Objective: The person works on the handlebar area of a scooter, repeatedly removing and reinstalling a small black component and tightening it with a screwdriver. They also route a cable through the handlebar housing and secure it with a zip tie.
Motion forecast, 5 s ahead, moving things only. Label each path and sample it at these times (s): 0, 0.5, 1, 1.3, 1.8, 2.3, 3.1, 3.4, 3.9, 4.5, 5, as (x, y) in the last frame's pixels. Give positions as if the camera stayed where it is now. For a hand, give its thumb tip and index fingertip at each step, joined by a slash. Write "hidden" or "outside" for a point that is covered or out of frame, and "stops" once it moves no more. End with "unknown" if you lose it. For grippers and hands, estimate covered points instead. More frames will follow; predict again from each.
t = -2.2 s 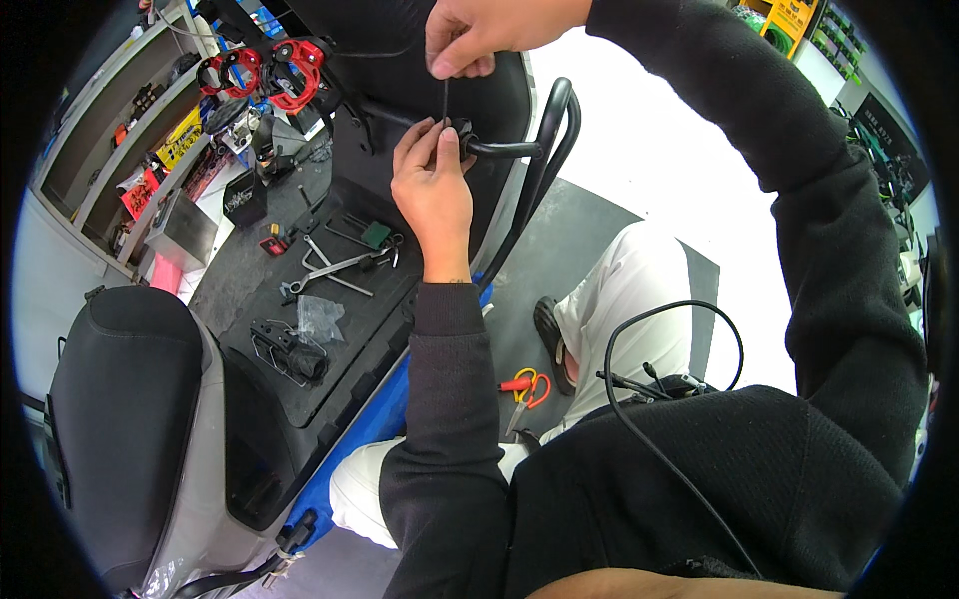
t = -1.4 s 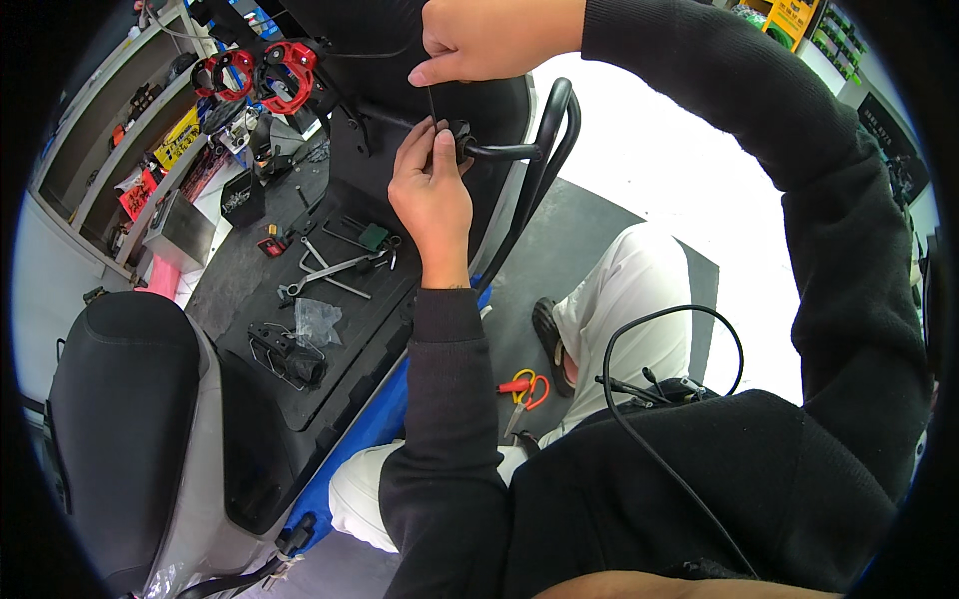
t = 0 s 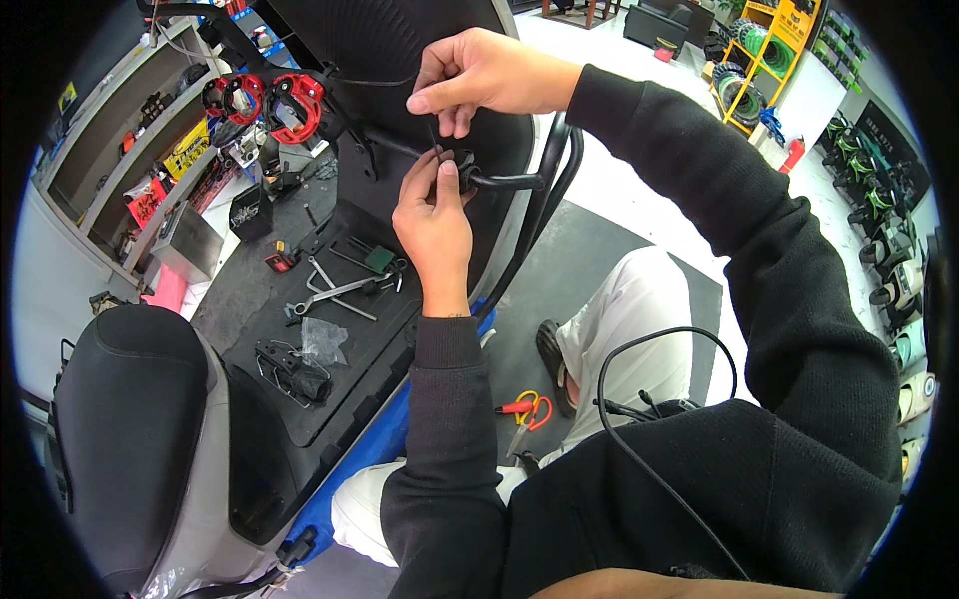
black L-shaped hex key: (427, 123) (418, 119) (425, 115) (427, 107) (431, 94) (431, 103) (443, 99) (434, 85) (445, 101) (445, 94) (441, 101)
left hand: (448, 163)/(446, 152) (441, 161)/(442, 150) (430, 161)/(435, 159) (412, 124)/(408, 122) (439, 114)/(434, 109) (440, 111)/(443, 101) (446, 114)/(456, 105) (447, 116)/(460, 109) (443, 114)/(459, 110) (447, 113)/(466, 115) (451, 115)/(469, 117)
right hand: (411, 108)/(420, 105) (422, 73)/(385, 121) (415, 85)/(398, 104) (386, 101)/(407, 97) (447, 103)/(436, 83) (443, 95)/(454, 76) (427, 96)/(434, 84) (436, 87)/(433, 71) (431, 92)/(480, 74) (473, 69)/(432, 79) (435, 98)/(423, 73)

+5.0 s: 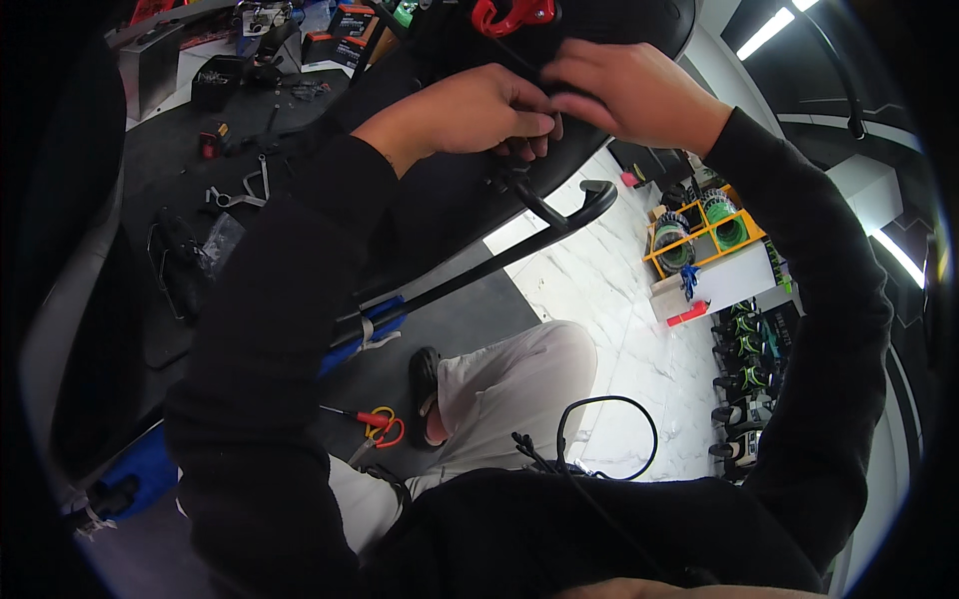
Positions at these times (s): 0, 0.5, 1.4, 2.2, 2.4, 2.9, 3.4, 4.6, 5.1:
black L-shaped hex key: (551, 109) (555, 113) (558, 115) (557, 114) (561, 118) (551, 116) (549, 115) (522, 126) (530, 127)
left hand: (550, 126)/(553, 137) (547, 123)/(548, 140) (550, 128)/(549, 144) (553, 130)/(546, 146) (552, 134)/(548, 151) (546, 126)/(539, 146) (544, 129)/(538, 147) (517, 117)/(508, 141) (532, 122)/(518, 150)
right hand: (559, 105)/(558, 78) (559, 100)/(604, 131) (558, 103)/(570, 94) (561, 104)/(569, 105) (570, 115)/(558, 97) (563, 100)/(596, 132) (564, 100)/(560, 128) (544, 94)/(516, 124) (542, 90)/(545, 107)

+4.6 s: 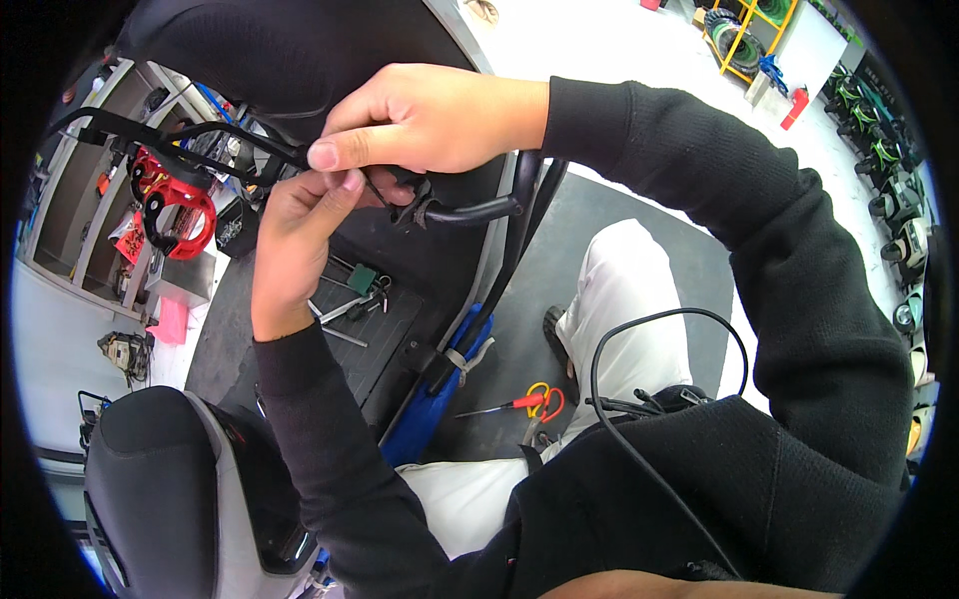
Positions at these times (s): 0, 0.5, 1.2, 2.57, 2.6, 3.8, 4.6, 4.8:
black L-shaped hex key: (364, 178) (377, 164) (368, 138) (371, 166) (371, 164) (353, 182) hidden hidden
left hand: (357, 169)/(385, 182) (373, 157)/(405, 175) (379, 121)/(403, 129) (351, 176)/(394, 199) (357, 182)/(402, 199) (358, 189)/(427, 168) (347, 187)/(404, 164) (357, 185)/(407, 161)
right hand: (318, 165)/(354, 187) (326, 148)/(369, 128) (373, 120)/(396, 91) (368, 129)/(397, 100) (364, 132)/(393, 102) (328, 149)/(342, 137) (308, 184)/(313, 165) (325, 136)/(333, 143)

